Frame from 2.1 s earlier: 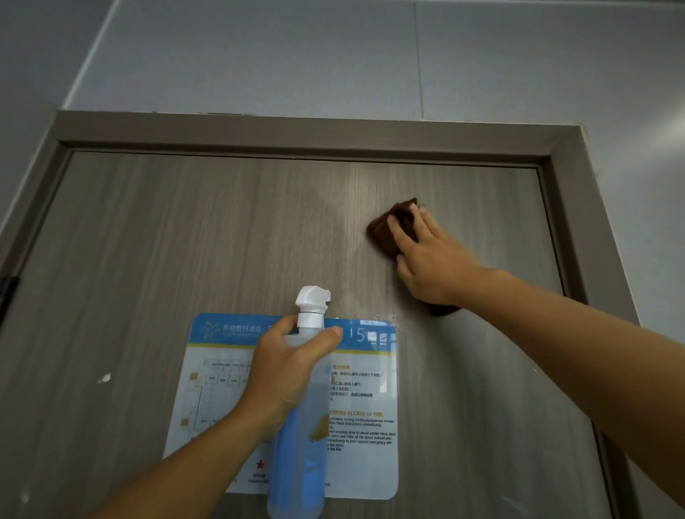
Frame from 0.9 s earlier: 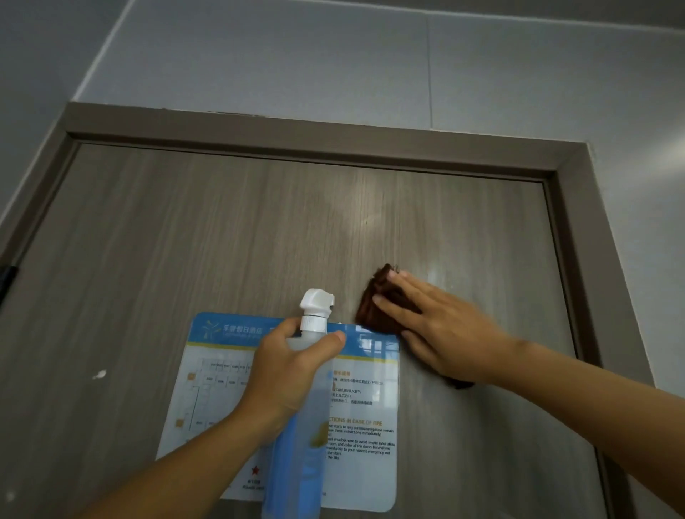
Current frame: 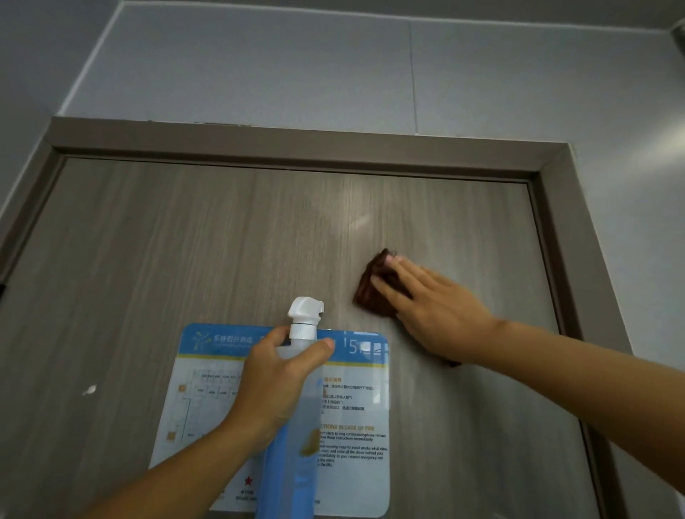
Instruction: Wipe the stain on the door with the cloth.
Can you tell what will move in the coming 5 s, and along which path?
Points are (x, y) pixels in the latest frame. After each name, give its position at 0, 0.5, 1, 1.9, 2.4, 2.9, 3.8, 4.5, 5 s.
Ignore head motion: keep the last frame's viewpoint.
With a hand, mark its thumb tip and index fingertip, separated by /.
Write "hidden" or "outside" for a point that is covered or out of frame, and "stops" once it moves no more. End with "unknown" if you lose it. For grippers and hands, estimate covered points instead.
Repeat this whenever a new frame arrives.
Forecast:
spray bottle with blue label: (294, 417) (292, 416) (295, 415) (416, 420) (376, 408) (359, 412) stops
dark brown cloth: (393, 295) (369, 295) (465, 253) (485, 280) (484, 286) (483, 272) (467, 327) (482, 279) (468, 308)
left hand: (331, 340)/(323, 342) (330, 339)/(320, 341) (329, 338)/(322, 340) (457, 349)/(439, 357) (424, 343)/(405, 349) (403, 345)/(388, 354) stops
right hand: (399, 313)/(379, 274) (367, 309)/(354, 268) (457, 257)/(452, 221) (477, 288)/(470, 248) (473, 300)/(470, 257) (478, 276)/(471, 243) (472, 343)/(444, 314) (483, 287)/(468, 256) (466, 329)/(444, 298)

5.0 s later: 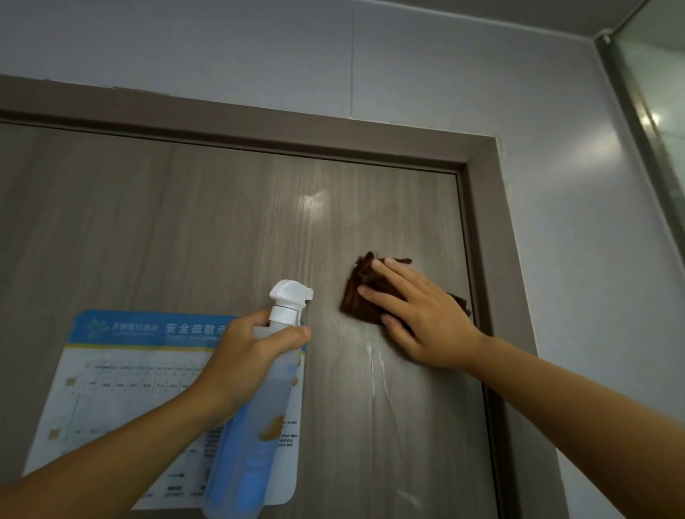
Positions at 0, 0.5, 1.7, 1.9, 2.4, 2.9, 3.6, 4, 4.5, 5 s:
spray bottle with blue label: (260, 403) (258, 405) (325, 473) (390, 508) (418, 503) (342, 464) (255, 413) (254, 420) (260, 412) (259, 416)
dark brown cloth: (387, 294) (405, 225) (417, 278) (421, 283) (423, 286) (429, 300) (431, 322) (408, 371) (365, 364) (379, 327)
left hand: (309, 332)/(301, 342) (308, 332)/(300, 339) (376, 387)/(362, 397) (443, 424)/(421, 429) (458, 422)/(437, 432) (384, 382)/(369, 392) (302, 344)/(297, 342) (298, 350)/(294, 355) (308, 343)/(301, 354) (300, 344)/(297, 354)
right hand: (384, 315)/(365, 285) (389, 225)/(395, 193) (411, 287)/(406, 248) (414, 296)/(408, 254) (417, 301)/(411, 258) (422, 313)/(421, 272) (417, 327)/(430, 290) (403, 395)/(398, 349) (354, 390)/(348, 343) (362, 345)/(365, 301)

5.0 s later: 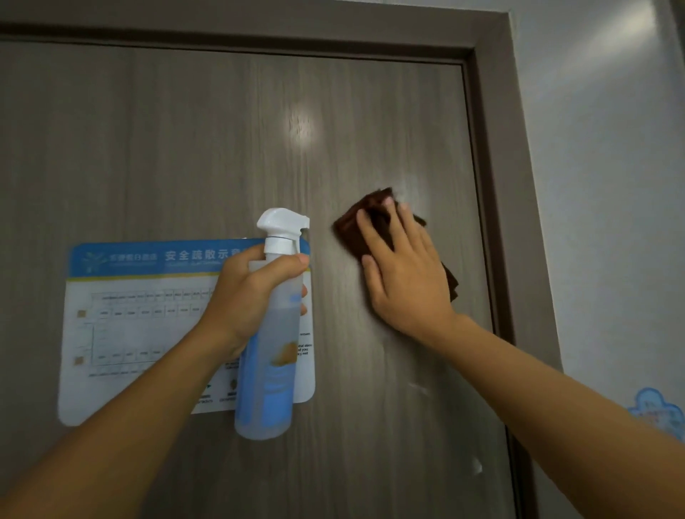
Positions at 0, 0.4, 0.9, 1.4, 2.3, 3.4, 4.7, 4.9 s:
spray bottle with blue label: (272, 325) (271, 325) (271, 325) (299, 360) outside (285, 383) (269, 377) (269, 378)
dark brown cloth: (383, 238) (398, 259) (416, 285) (427, 286) (444, 326) (449, 325) (434, 364) (448, 363)
left hand: (304, 256)/(302, 267) (306, 257)/(302, 266) (302, 256)/(301, 266) (334, 293)/(320, 300) (456, 475)/(434, 467) (340, 323)/(315, 314) (313, 319)/(305, 315) (312, 316)/(304, 311)
right hand: (367, 256)/(367, 212) (403, 278)/(383, 241) (419, 306)/(406, 266) (422, 305)/(420, 263) (436, 344)/(437, 300) (439, 349)/(441, 302) (426, 393)/(431, 345) (445, 390)/(443, 341)

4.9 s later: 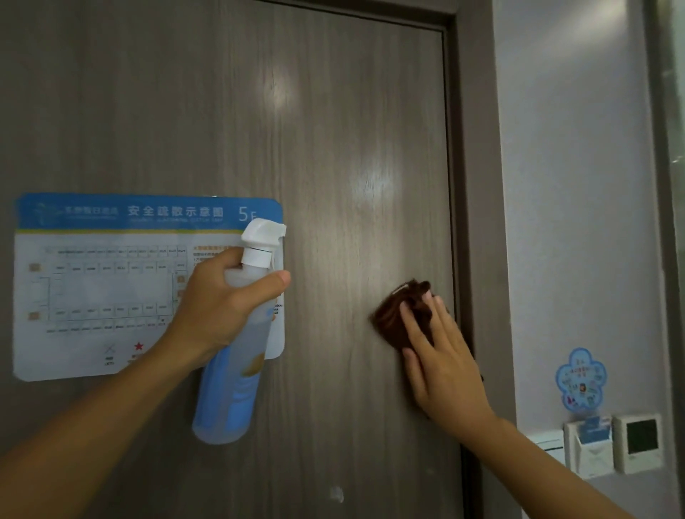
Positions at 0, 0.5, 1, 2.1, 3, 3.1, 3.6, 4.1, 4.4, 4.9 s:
spray bottle with blue label: (240, 333) (240, 331) (302, 462) (319, 497) outside outside outside outside outside outside
dark brown cloth: (412, 323) (413, 336) (424, 352) (376, 389) (369, 343) (361, 338) (219, 279) (81, 268) (20, 244) outside
left hand: (284, 273)/(276, 270) (283, 272)/(276, 268) (347, 406)/(329, 383) (376, 436)/(331, 410) (232, 489)/(188, 486) (176, 489)/(140, 481) (29, 404)/(1, 390) outside outside outside
right hand: (408, 347)/(409, 304) (409, 360)/(411, 316) (413, 371)/(430, 330) (373, 414)/(365, 372) (346, 357)/(356, 315) (339, 350)/(350, 307) (201, 292)/(210, 244) (66, 283)/(67, 230) outside/(1, 207) outside

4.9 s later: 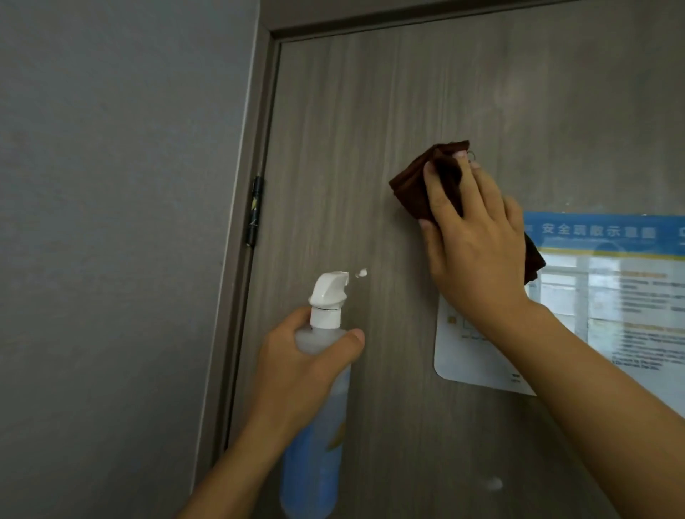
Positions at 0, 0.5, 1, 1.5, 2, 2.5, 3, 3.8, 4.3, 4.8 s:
spray bottle with blue label: (318, 396) (315, 391) (236, 394) (232, 414) (226, 437) (233, 429) (241, 427) (235, 438) (253, 490) (199, 487)
dark brown cloth: (454, 201) (414, 226) (380, 307) (380, 313) (389, 262) (413, 251) (411, 266) (379, 258) (357, 330) (342, 377)
left hand: (360, 336)/(341, 342) (359, 333)/(342, 339) (278, 342)/(274, 336) (274, 374)/(274, 357) (271, 382)/(272, 371) (279, 383)/(276, 370) (282, 386)/(283, 368) (281, 378)/(277, 376) (297, 439)/(289, 441) (250, 436)/(245, 425)
right hand: (431, 212)/(442, 164) (394, 238)/(392, 198) (369, 330)/(357, 293) (369, 342)/(353, 300) (370, 287)/(370, 240) (396, 268)/(403, 223) (394, 282)/(401, 236) (362, 277)/(367, 231) (346, 351)/(341, 306) (345, 402)/(319, 359)

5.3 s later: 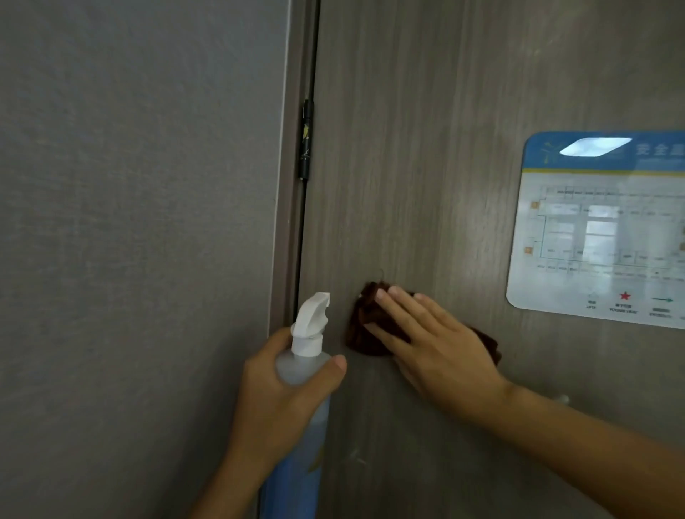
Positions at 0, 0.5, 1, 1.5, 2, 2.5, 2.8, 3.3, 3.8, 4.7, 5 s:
spray bottle with blue label: (299, 412) (305, 398) (307, 401) (311, 399) (360, 402) (392, 438) (458, 471) outside outside outside outside
dark brown cloth: (400, 324) (381, 273) (374, 201) (463, 183) (440, 288) (445, 309) (562, 305) outside outside (662, 393) (588, 422)
left hand: (341, 362)/(327, 351) (346, 360)/(330, 347) (342, 348)/(325, 346) (343, 357)/(334, 345) (396, 347)/(381, 342) (437, 392)/(414, 378) (510, 421)/(473, 402) outside/(620, 474) outside/(636, 506) (621, 508)/(568, 478) (575, 503)/(530, 472)
right hand: (400, 351)/(375, 315) (370, 302)/(352, 260) (356, 222)/(355, 178) (446, 199)/(451, 150) (435, 307)/(417, 269) (446, 330)/(415, 299) (551, 326)/(546, 275) outside outside (628, 403)/(644, 360) (586, 439)/(567, 405)

